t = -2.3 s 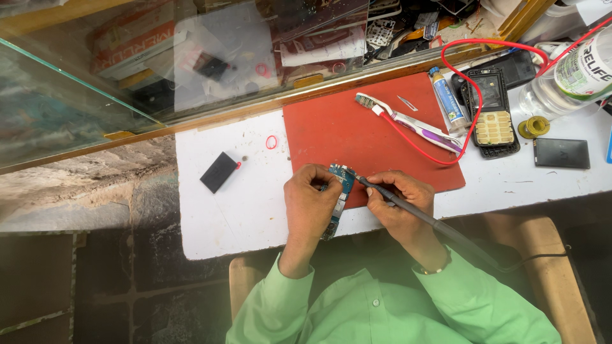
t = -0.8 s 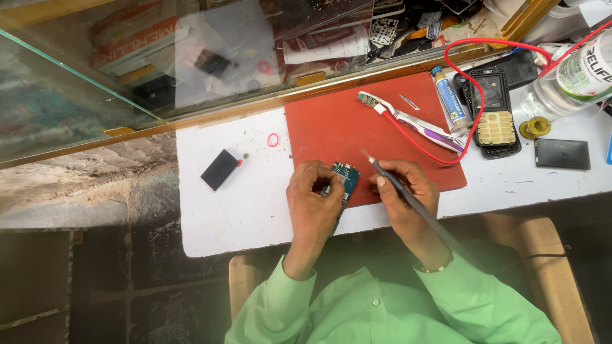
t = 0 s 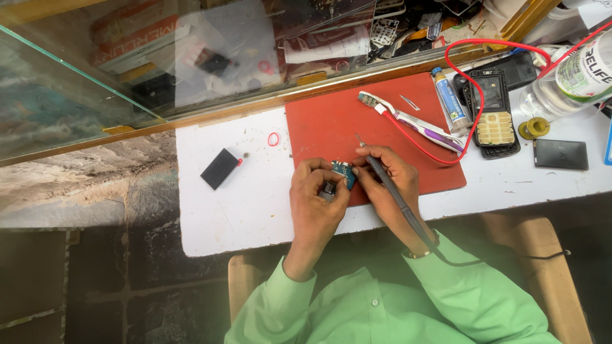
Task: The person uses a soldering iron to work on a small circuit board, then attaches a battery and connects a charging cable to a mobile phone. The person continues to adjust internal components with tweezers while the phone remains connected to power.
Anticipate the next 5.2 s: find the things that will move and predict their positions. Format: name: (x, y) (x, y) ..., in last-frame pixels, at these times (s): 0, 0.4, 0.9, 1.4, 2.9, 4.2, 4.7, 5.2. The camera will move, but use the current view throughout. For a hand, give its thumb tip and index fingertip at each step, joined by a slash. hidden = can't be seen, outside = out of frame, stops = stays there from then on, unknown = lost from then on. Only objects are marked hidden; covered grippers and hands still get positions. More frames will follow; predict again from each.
blue phone circuit board with screen: (338, 183) (338, 182) (339, 195) (336, 198) (327, 195) (327, 195) (327, 195) (339, 185)
dark soldering iron: (393, 193) (393, 193) (393, 194) (393, 193) outside outside hidden hidden
left hand: (343, 181)/(337, 179) (346, 188)/(341, 184) (331, 182)/(330, 179) (323, 178)/(321, 179) (290, 201)/(285, 196) unknown
right hand: (357, 169)/(358, 150) (357, 169)/(358, 150) (357, 170)/(359, 150) (357, 169)/(359, 149) outside outside unknown

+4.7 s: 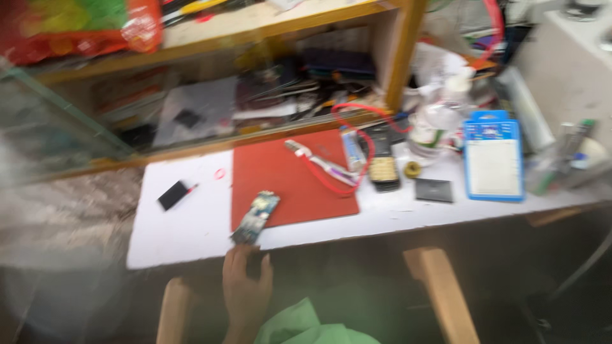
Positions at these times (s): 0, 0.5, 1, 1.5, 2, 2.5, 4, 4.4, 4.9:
blue phone circuit board with screen: (255, 218) (267, 212) (258, 214) (280, 204) (295, 197) (268, 189) (272, 183) (269, 181) (258, 183)
black phone battery: (173, 195) (173, 195) (173, 195) (179, 191) (183, 179) (265, 202) (307, 190) (264, 188) (263, 190)
left hand: (267, 260)/(257, 251) (272, 231)/(247, 214) (252, 235)/(235, 212) (188, 196)/(165, 180) (177, 188)/(175, 185) (246, 207)/(256, 198) (268, 180)/(259, 160) (258, 180)/(257, 162) (256, 182)/(249, 163)

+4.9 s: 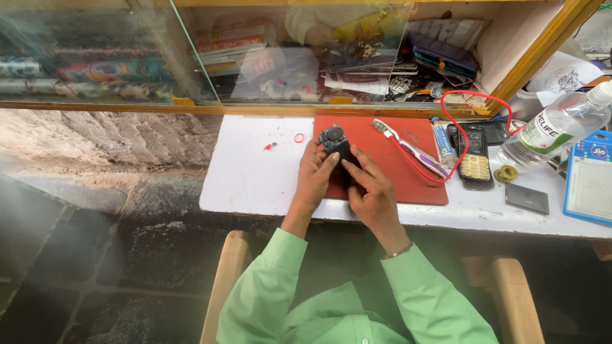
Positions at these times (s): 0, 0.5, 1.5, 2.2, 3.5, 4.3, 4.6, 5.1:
blue phone circuit board with screen: (339, 155) (348, 157) (350, 157) (350, 159) (350, 159) (347, 169) (347, 169) (351, 173)
black phone battery: (343, 162) (352, 165) (353, 165) (353, 165) (352, 165) (347, 172) (348, 172) (351, 174)
left hand: (335, 154)/(328, 134) (346, 163)/(338, 140) (353, 165)/(343, 142) (354, 169)/(344, 143) (355, 170)/(346, 147) (346, 164)/(347, 148) (346, 163)/(348, 145) (353, 172)/(349, 155)
right hand: (353, 182)/(344, 160) (345, 177)/(365, 151) (346, 176)/(367, 150) (348, 178)/(368, 152) (349, 181)/(367, 153) (357, 196)/(354, 151) (357, 196)/(356, 152) (359, 198)/(360, 155)

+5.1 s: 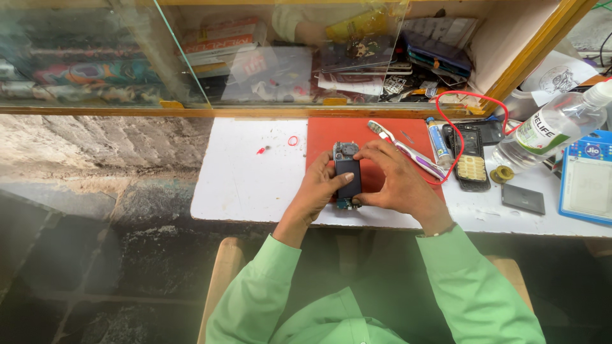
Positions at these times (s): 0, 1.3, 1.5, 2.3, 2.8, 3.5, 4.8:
blue phone circuit board with screen: (347, 176) (338, 158) (335, 152) (330, 150) stops
black phone battery: (348, 179) (339, 156) (335, 151) (332, 150) stops
red charging cable with white plug: (462, 141) (461, 142) (460, 150) (459, 152) (456, 156) (451, 158) (448, 161)
left hand: (349, 175)/(345, 158) (335, 147)/(334, 147) (330, 142)/(331, 143) (327, 140)/(325, 138) (328, 141)/(325, 138) (325, 139)/(322, 136) (327, 141)/(316, 135)
right hand: (356, 202)/(356, 158) (380, 145)/(388, 142) (384, 147)/(388, 146) (366, 185)/(367, 171) (363, 177)/(365, 174) (359, 168)/(356, 182) (360, 169)/(357, 181)

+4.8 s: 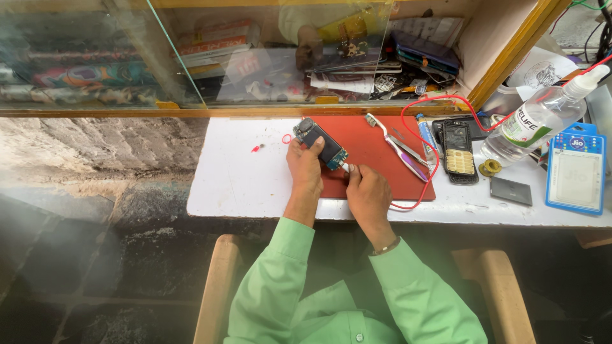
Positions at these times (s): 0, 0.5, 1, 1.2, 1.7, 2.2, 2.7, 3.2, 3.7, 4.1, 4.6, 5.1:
blue phone circuit board with screen: (321, 144) (320, 144) (320, 145) (318, 145) (329, 142) (341, 139) (350, 146) (359, 149) (368, 150) (354, 157) (350, 155) (346, 156)
black phone battery: (324, 145) (323, 145) (323, 147) (322, 147) (332, 144) (344, 143) (354, 151) (363, 154) (369, 155) hidden hidden hidden
red charging cable with white plug: (437, 155) (437, 157) (438, 158) (438, 157) (442, 158) (443, 161) (437, 167) (445, 169) (448, 173) stops
left hand: (320, 139)/(310, 133) (322, 140)/(309, 133) (322, 140)/(310, 134) (320, 142)/(308, 134) (330, 141)/(316, 129) (339, 141)/(330, 127) (352, 150)/(341, 133) (361, 156)/(356, 139) (366, 159)/(353, 141) (359, 156)/(360, 158) (349, 154)/(349, 154) (344, 153)/(345, 150)
right hand: (352, 165)/(350, 177) (354, 166)/(350, 177) (353, 167)/(350, 177) (351, 167)/(351, 176) (388, 159)/(384, 152) (378, 167)/(382, 151) (365, 166)/(373, 146) (367, 167)/(373, 152) (375, 165)/(381, 158) (362, 172)/(365, 166) (354, 179)/(356, 161) (355, 186)/(362, 168)

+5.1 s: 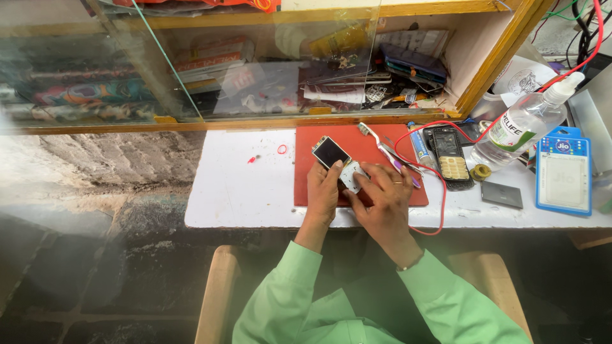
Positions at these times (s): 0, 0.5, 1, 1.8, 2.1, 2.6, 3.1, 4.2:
right hand: (350, 193)/(356, 176) (351, 193)/(355, 178) (352, 193)/(352, 179) (359, 177)/(359, 162) (358, 175)/(358, 163) stops

